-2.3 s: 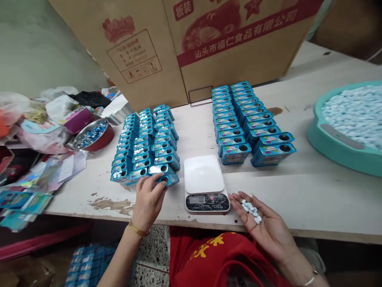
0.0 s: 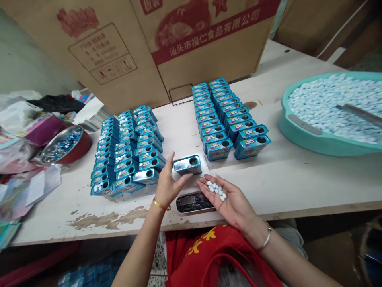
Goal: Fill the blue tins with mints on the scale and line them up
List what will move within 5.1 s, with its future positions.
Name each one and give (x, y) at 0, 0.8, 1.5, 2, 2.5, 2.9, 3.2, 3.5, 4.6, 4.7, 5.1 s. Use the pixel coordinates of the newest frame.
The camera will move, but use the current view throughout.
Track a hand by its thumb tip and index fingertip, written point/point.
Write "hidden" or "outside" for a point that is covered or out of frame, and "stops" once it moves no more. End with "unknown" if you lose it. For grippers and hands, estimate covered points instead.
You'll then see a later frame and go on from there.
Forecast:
blue mint tin: (187, 165) (187, 166) (223, 161) stops
handful of white mints: (216, 190) (232, 186) (243, 172) (240, 174) (237, 176) (234, 179) (225, 179) (231, 187) (250, 216) (243, 210) hidden
left hand: (191, 175)/(178, 155) (187, 174)/(180, 162) (165, 191)/(159, 180) (163, 208)/(161, 202) (164, 208)/(163, 203) (165, 208)/(164, 203) (165, 207)/(164, 202) (165, 209)/(163, 202) (200, 168)/(192, 155) (172, 174)/(164, 167) (150, 185)/(151, 184)
right hand: (215, 180)/(208, 177) (227, 173)/(222, 173) (234, 169)/(233, 172) (189, 162)/(189, 166) (184, 162)/(187, 163) (222, 170)/(218, 172) (211, 168)/(211, 171) (197, 162)/(200, 166) (234, 198)/(232, 206) (229, 195)/(226, 200) (206, 187)/(205, 191)

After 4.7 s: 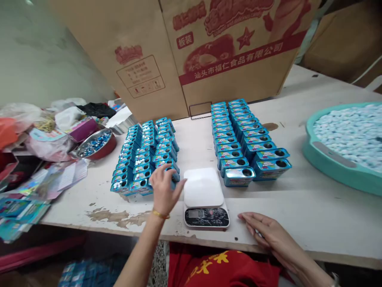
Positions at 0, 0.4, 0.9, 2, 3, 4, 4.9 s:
blue mint tin: (160, 180) (166, 182) (192, 179) (190, 180) (190, 180) (191, 146) (201, 113)
handful of white mints: (258, 233) hidden hidden hidden hidden (238, 217) hidden
left hand: (187, 181)/(180, 174) (166, 187)/(167, 187) (197, 182)/(197, 175) (170, 210)/(170, 208) (170, 210)/(171, 208) (188, 149)/(192, 141) (182, 121)/(184, 115)
right hand: (243, 213)/(239, 218) (219, 200)/(217, 204) (222, 199)/(221, 204) (195, 176)/(197, 179) (191, 174)/(196, 178) (227, 202)/(227, 213) (205, 98)/(210, 104)

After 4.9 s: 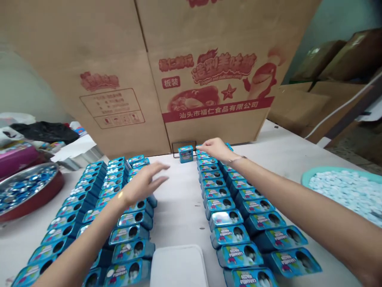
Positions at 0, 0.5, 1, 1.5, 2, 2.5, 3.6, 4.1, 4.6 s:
blue mint tin: (126, 273) (126, 273) (131, 284) outside outside outside outside (188, 163) (193, 162)
right hand: (197, 149)/(203, 155) (187, 142)/(189, 143) outside outside outside outside outside unknown

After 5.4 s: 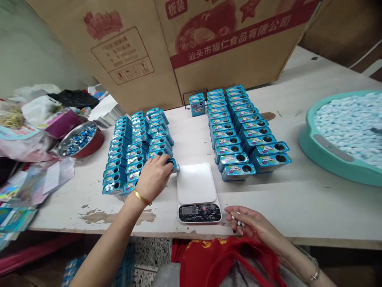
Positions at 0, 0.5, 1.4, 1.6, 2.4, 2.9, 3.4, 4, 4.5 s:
blue mint tin: (171, 166) (198, 179) (199, 173) stops
handful of white mints: (239, 221) (242, 217) (236, 189) (231, 178) hidden hidden (218, 166) (226, 176) (251, 210)
left hand: (174, 171)/(171, 172) (202, 184)/(200, 178) (198, 223)/(176, 192) (202, 218)/(180, 189) (187, 206)/(170, 187) (187, 205)/(170, 186) (180, 201)/(168, 186) (179, 200)/(169, 186) (179, 193)/(174, 181)
right hand: (231, 212)/(227, 210) (234, 210)/(229, 207) (225, 189)/(223, 189) (221, 179)/(219, 179) (202, 168)/(197, 166) (201, 166)/(198, 166) (209, 170)/(206, 169) (212, 166)/(206, 164) (246, 206)/(246, 199)

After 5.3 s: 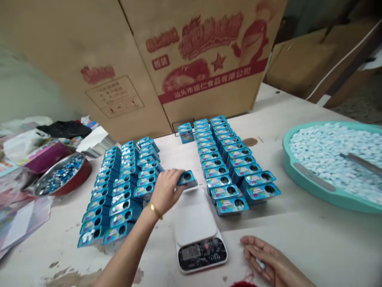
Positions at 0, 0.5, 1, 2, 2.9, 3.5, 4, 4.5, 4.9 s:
blue mint tin: (186, 179) (187, 135) (190, 140) stops
blue mint tin: (144, 191) (144, 191) (151, 193) (191, 212) (191, 212) (192, 221) (188, 225) (192, 208) (190, 212)
handful of white mints: (260, 264) (258, 261) (257, 258) (251, 279) (225, 251) (212, 236) (207, 235) (224, 238) (230, 258)
left hand: (187, 184)/(187, 173) (188, 137)/(188, 131) (156, 197)/(151, 193) (174, 218)/(170, 209) (166, 244)/(165, 238) (187, 231)/(196, 224) (181, 231)/(189, 223) (193, 217)/(187, 203) (217, 266)/(220, 249)

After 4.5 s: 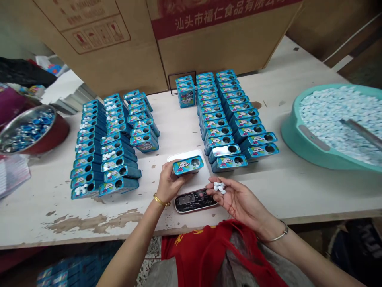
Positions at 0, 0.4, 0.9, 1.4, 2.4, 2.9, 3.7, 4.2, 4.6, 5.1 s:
blue mint tin: (187, 166) (188, 167) (188, 167) (188, 167) (188, 167) (188, 167) (180, 129) (184, 93) (187, 101) (187, 101)
blue mint tin: (144, 142) (144, 142) (144, 142) (144, 142) (144, 142) (144, 142) (144, 142) (144, 142) (143, 140) (191, 162)
handful of white mints: (219, 187) (222, 203) (233, 210) (222, 199) (248, 220) hidden hidden hidden hidden (239, 214)
left hand: (189, 173)/(183, 161) (211, 208)/(217, 196) (234, 214)/(235, 212) (218, 197)/(223, 196) (245, 221)/(241, 221) (247, 226)/(243, 227) (182, 133)/(181, 124) (185, 97)/(185, 86) (148, 145)/(144, 142) (192, 167)/(188, 167)
right hand: (218, 180)/(212, 179) (220, 194)/(215, 190) (233, 206)/(227, 202) (221, 191)/(217, 183) (241, 214)/(234, 205) (240, 215)/(234, 209) unknown

